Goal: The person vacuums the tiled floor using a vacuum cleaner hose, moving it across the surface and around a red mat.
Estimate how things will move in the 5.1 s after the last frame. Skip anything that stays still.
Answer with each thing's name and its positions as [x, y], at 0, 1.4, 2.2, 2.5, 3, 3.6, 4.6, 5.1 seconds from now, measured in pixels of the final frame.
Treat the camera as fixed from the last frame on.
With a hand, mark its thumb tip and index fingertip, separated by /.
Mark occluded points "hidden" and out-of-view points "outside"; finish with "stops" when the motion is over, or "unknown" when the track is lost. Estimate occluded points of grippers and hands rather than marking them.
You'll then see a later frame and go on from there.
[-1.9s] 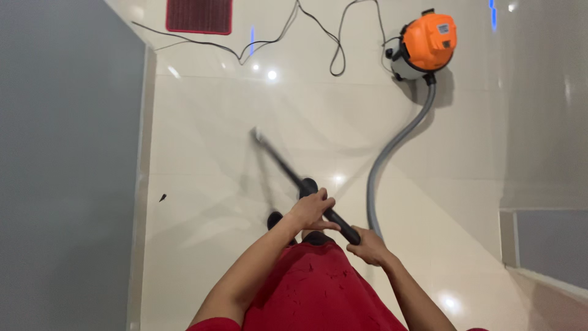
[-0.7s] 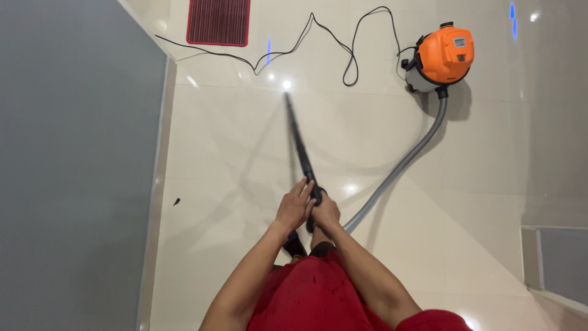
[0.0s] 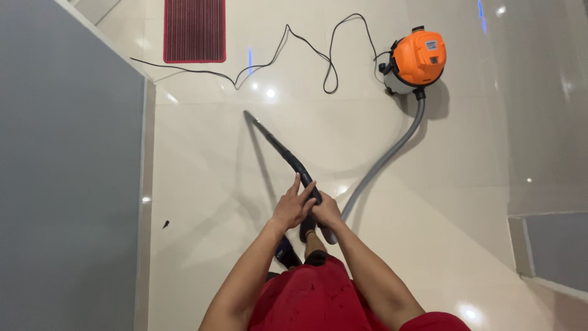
grey vacuum hose with black wand: [312, 191] [324, 209] [313, 219] [313, 219] [314, 226] [309, 245] [328, 279] [367, 307]
left hand: [314, 200]/[314, 181] [325, 214]/[324, 199] [317, 227]/[315, 203] [318, 222]/[310, 197] [320, 229]/[320, 205] [316, 247]/[310, 222] [329, 269]/[323, 253] [368, 307]/[367, 283]
right hand: [310, 204]/[311, 197] [319, 220]/[325, 213] [308, 238]/[315, 229] [311, 235]/[311, 226] [307, 245]/[313, 234] [307, 265]/[309, 254] [327, 295]/[328, 283] [365, 330]/[370, 323]

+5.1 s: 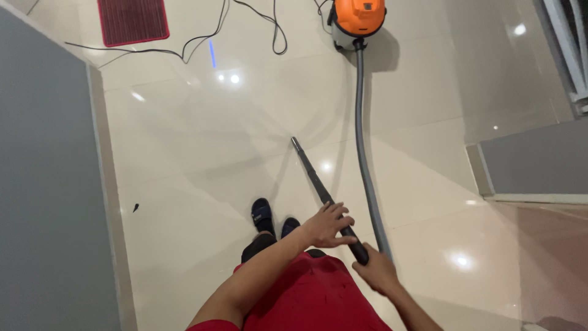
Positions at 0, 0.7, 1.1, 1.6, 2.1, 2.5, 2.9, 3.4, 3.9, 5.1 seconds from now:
grey vacuum hose with black wand: [354, 243] [326, 142] [347, 124] [341, 155] [350, 196] [354, 200] [342, 177] [324, 117] [323, 63] outside
left hand: [353, 241]/[350, 223] [330, 164]/[322, 143] [316, 144]/[310, 126] [325, 153]/[321, 135] [342, 191]/[344, 172] [345, 193]/[349, 172] [332, 168]/[335, 150] [322, 125]/[318, 106] [306, 74]/[303, 63] outside
right hand: [355, 264]/[359, 258] [322, 147]/[324, 146] [341, 130]/[344, 129] [336, 166]/[341, 160] [348, 211]/[351, 205] [354, 216]/[355, 208] [339, 190]/[341, 186] [319, 128]/[322, 121] [316, 71]/[321, 70] outside

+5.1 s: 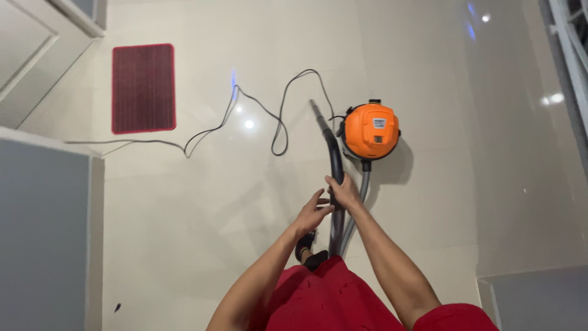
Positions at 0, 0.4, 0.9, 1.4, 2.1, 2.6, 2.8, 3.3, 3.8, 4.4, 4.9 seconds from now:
grey vacuum hose with black wand: [337, 173] [329, 160] [327, 157] [339, 134] [346, 103] [329, 84] [328, 81] [335, 82] [342, 87] [337, 96] [319, 89]
orange canister vacuum cleaner: [370, 131] [370, 131] [370, 131] [370, 131] [372, 91] [376, 94] [367, 90] [364, 85] [374, 83] [373, 84] [378, 77]
left hand: [332, 208]/[323, 188] [334, 171]/[329, 147] [347, 118]/[338, 113] [351, 104]/[343, 97] [350, 71]/[343, 62] [329, 52]/[321, 48] [327, 49]/[320, 43] [329, 52]/[318, 50] [337, 56]/[326, 54] [331, 67]/[321, 67] [312, 62]/[302, 61]
right hand: [327, 178]/[331, 181] [345, 172]/[337, 191] [357, 190]/[341, 191] [447, 159]/[444, 159] [466, 60]/[468, 54] [446, 49]/[458, 39] [445, 40]/[447, 38] [448, 40]/[450, 36] [447, 32]/[444, 31] [424, 25]/[422, 31] [387, 3]/outside

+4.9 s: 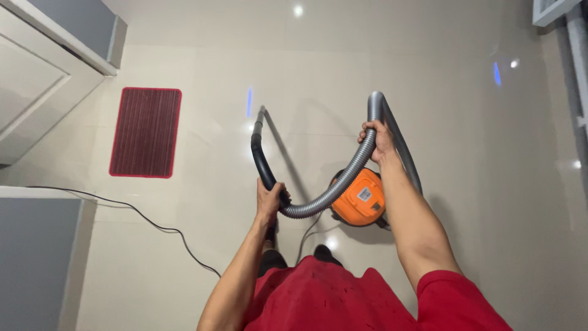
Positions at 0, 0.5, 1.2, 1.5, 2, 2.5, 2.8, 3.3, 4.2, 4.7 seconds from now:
grey vacuum hose with black wand: [289, 211] [259, 190] [228, 197] [219, 203] [225, 212] [237, 205] [243, 206] [236, 207] [262, 213] [262, 224]
orange canister vacuum cleaner: [358, 197] [347, 195] [331, 181] [319, 176] [324, 172] [322, 172] [321, 169] [366, 195] [398, 205] [398, 205]
left hand: [282, 185]/[272, 180] [253, 160]/[246, 151] [234, 165]/[231, 154] [223, 168]/[218, 156] [228, 179]/[225, 167] [237, 172]/[231, 164] [246, 171]/[242, 160] [244, 169]/[241, 157] [275, 177]/[278, 165] [288, 203]/[297, 188]
right hand: [370, 124]/[373, 114] [344, 129]/[349, 113] [288, 173]/[292, 146] [262, 196]/[261, 182] [306, 192]/[300, 192] [357, 217]/[353, 215] [355, 221]/[353, 221] [337, 202]/[339, 198] [378, 289]/[384, 304] [347, 271]/[360, 286]

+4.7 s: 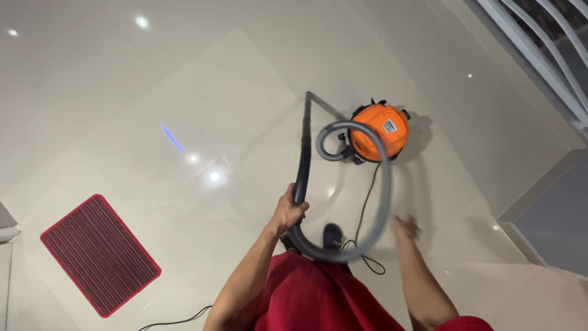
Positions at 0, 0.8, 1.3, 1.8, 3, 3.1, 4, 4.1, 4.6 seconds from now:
grey vacuum hose with black wand: [300, 239] [373, 186] [419, 177] [417, 149] [456, 129] [456, 134] [399, 167] [398, 177] [389, 211]
left hand: [305, 204]/[300, 187] [352, 239]/[347, 219] [354, 167]/[354, 157] [309, 193]/[303, 181] [358, 222]/[355, 209] [363, 194]/[360, 187] [328, 265]/[325, 247] [328, 268]/[324, 254] [302, 270]/[296, 261]
right hand: [389, 212]/[407, 213] [375, 141]/[378, 147] [440, 122]/[438, 113] [446, 100]/[446, 89] [502, 68]/[491, 59] [507, 70]/[494, 61] [387, 128]/[390, 121] [382, 141]/[384, 135] [380, 188]/[380, 175]

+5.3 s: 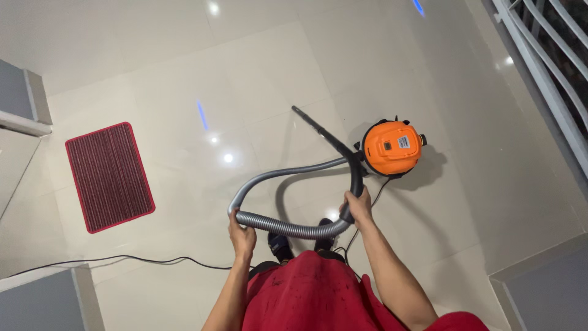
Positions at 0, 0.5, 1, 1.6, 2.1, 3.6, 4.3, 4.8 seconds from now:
grey vacuum hose with black wand: [345, 219] [350, 212] [370, 173] [370, 181] [379, 156] [372, 130] [381, 119] [381, 99]
left hand: [246, 225]/[234, 205] [254, 230]/[244, 215] [279, 217]/[272, 207] [285, 210]/[277, 202] [293, 207]/[285, 198] [293, 183]/[286, 174] [308, 170]/[300, 160] [312, 168]/[303, 159]
right hand: [345, 194]/[352, 189] [349, 185]/[353, 179] [368, 149]/[373, 144] [358, 159]/[359, 155] [374, 133]/[378, 130] [365, 108]/[367, 108] [364, 104]/[365, 103] [381, 80]/[387, 78]

